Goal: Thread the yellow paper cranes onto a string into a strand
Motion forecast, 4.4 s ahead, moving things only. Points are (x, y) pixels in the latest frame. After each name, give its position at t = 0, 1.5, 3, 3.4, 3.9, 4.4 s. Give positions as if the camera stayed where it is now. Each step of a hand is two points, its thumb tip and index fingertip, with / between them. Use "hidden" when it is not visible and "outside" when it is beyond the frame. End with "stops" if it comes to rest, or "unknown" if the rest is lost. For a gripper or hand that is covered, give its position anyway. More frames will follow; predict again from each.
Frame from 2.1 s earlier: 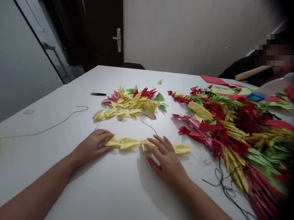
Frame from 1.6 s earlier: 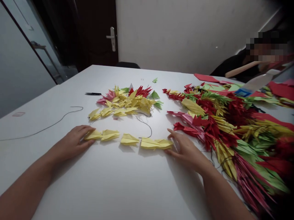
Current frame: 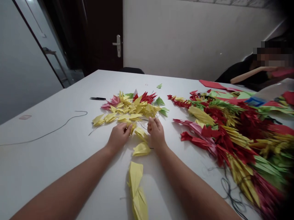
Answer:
strand of yellow paper cranes: (138, 160) (132, 157) (124, 156) stops
left hand: (132, 124)/(129, 134) (128, 125)/(129, 123) (136, 122)/(136, 126) (135, 122)/(136, 125) (135, 122)/(135, 126) (133, 121)/(132, 127)
right hand: (148, 117)/(150, 124) (133, 133)/(139, 140) (138, 125)/(143, 131) (140, 125)/(144, 125) (138, 124)/(142, 128) (136, 124)/(141, 127)

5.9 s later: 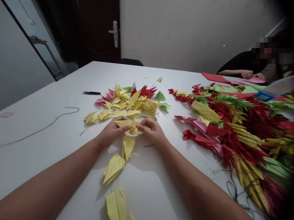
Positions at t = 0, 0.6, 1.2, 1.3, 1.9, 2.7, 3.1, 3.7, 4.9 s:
strand of yellow paper cranes: (119, 161) (119, 161) (119, 161) (119, 162) (118, 164) (125, 158) (128, 154) (133, 152) (137, 156)
left hand: (133, 125)/(130, 126) (131, 122)/(123, 128) (130, 120)/(122, 125) (130, 120)/(122, 126) (125, 116)/(120, 122) (122, 116)/(118, 120) (123, 119)/(119, 117) (136, 134)/(130, 133) (133, 127)/(128, 122)
right hand: (134, 125)/(141, 129) (133, 124)/(140, 130) (132, 127)/(139, 128) (132, 127)/(138, 128) (125, 150)/(128, 143) (133, 135)/(131, 137) (137, 133)/(136, 134) (142, 131)/(146, 135) (144, 122)/(145, 120)

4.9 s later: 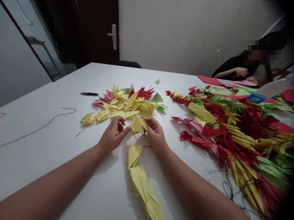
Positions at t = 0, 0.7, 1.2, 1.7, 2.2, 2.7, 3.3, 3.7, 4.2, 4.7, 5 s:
left hand: (130, 128)/(126, 123) (124, 125)/(123, 127) (124, 127)/(124, 127) (123, 125)/(123, 126) (125, 126)/(124, 124) (137, 140)/(130, 127) (127, 125)/(124, 132) (125, 123)/(124, 130) (125, 123)/(124, 129) (124, 123)/(125, 127) (124, 122)/(127, 125)
right hand: (141, 123)/(142, 121) (136, 124)/(138, 124) (137, 129)/(138, 129) (138, 130)/(139, 130) (136, 134)/(139, 136) (137, 130)/(140, 134) (136, 129)/(136, 127) (136, 128)/(137, 128) (131, 128)/(135, 130) stops

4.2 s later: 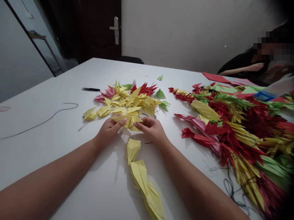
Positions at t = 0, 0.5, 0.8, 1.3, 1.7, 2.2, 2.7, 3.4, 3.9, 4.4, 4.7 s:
strand of yellow paper cranes: (133, 152) (133, 152) (134, 152) (133, 151) (133, 150) (134, 150) (137, 151) (146, 152) (144, 154) (140, 149) (139, 148)
left hand: (126, 118)/(125, 124) (126, 118)/(127, 122) (126, 118)/(129, 121) (129, 117)/(130, 121) (125, 117)/(124, 116) (125, 118)/(121, 120) (124, 118)/(121, 120) (135, 143)/(127, 135) (140, 159)/(138, 153) (133, 143)/(125, 150) (130, 141)/(122, 147)
right hand: (133, 124)/(137, 126) (132, 124)/(135, 126) (133, 124)/(137, 127) (141, 123)/(138, 120) (141, 124)/(139, 124) (131, 154)/(127, 142) (142, 149)/(130, 139) (143, 142)/(144, 143) (142, 145)/(147, 148) (142, 144)/(143, 144) (141, 146)/(141, 144)

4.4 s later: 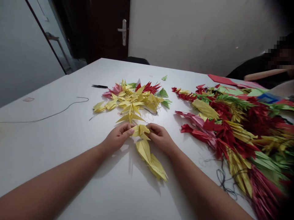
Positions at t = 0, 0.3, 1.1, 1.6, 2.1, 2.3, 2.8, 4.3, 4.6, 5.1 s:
strand of yellow paper cranes: (142, 136) (141, 135) (140, 137) (140, 133) (141, 133) (140, 132) (139, 131) (134, 132) (138, 130) (139, 136)
left hand: (136, 129)/(129, 136) (134, 128)/(127, 134) (134, 126)/(126, 131) (133, 125)/(126, 130) (133, 125)/(127, 129) (133, 124)/(127, 128) (131, 123)/(127, 127) (129, 121)/(125, 125) (129, 126)/(125, 129) (130, 124)/(123, 131)
right hand: (144, 133)/(144, 133) (143, 133)/(143, 133) (140, 134)/(142, 136) (142, 130)/(144, 133) (144, 126)/(144, 131) (144, 129)/(144, 131) (142, 133)/(143, 131) (144, 139)/(142, 142) (149, 135)/(149, 137) (146, 139)/(147, 143)

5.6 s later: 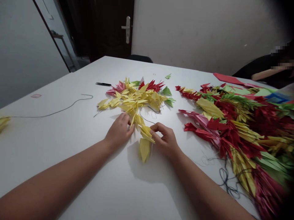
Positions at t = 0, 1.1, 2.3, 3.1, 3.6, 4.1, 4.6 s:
left hand: (133, 123)/(129, 125) (149, 143)/(145, 145) (140, 137)/(137, 137) (132, 128)/(129, 133) (132, 130)/(130, 135) (139, 126)/(137, 129) (138, 124)/(132, 129)
right hand: (151, 130)/(152, 135) (151, 127)/(154, 133) (145, 135)/(151, 140) (149, 136)/(145, 139) (150, 139)/(146, 141) (152, 134)/(150, 136) (143, 133)/(148, 135)

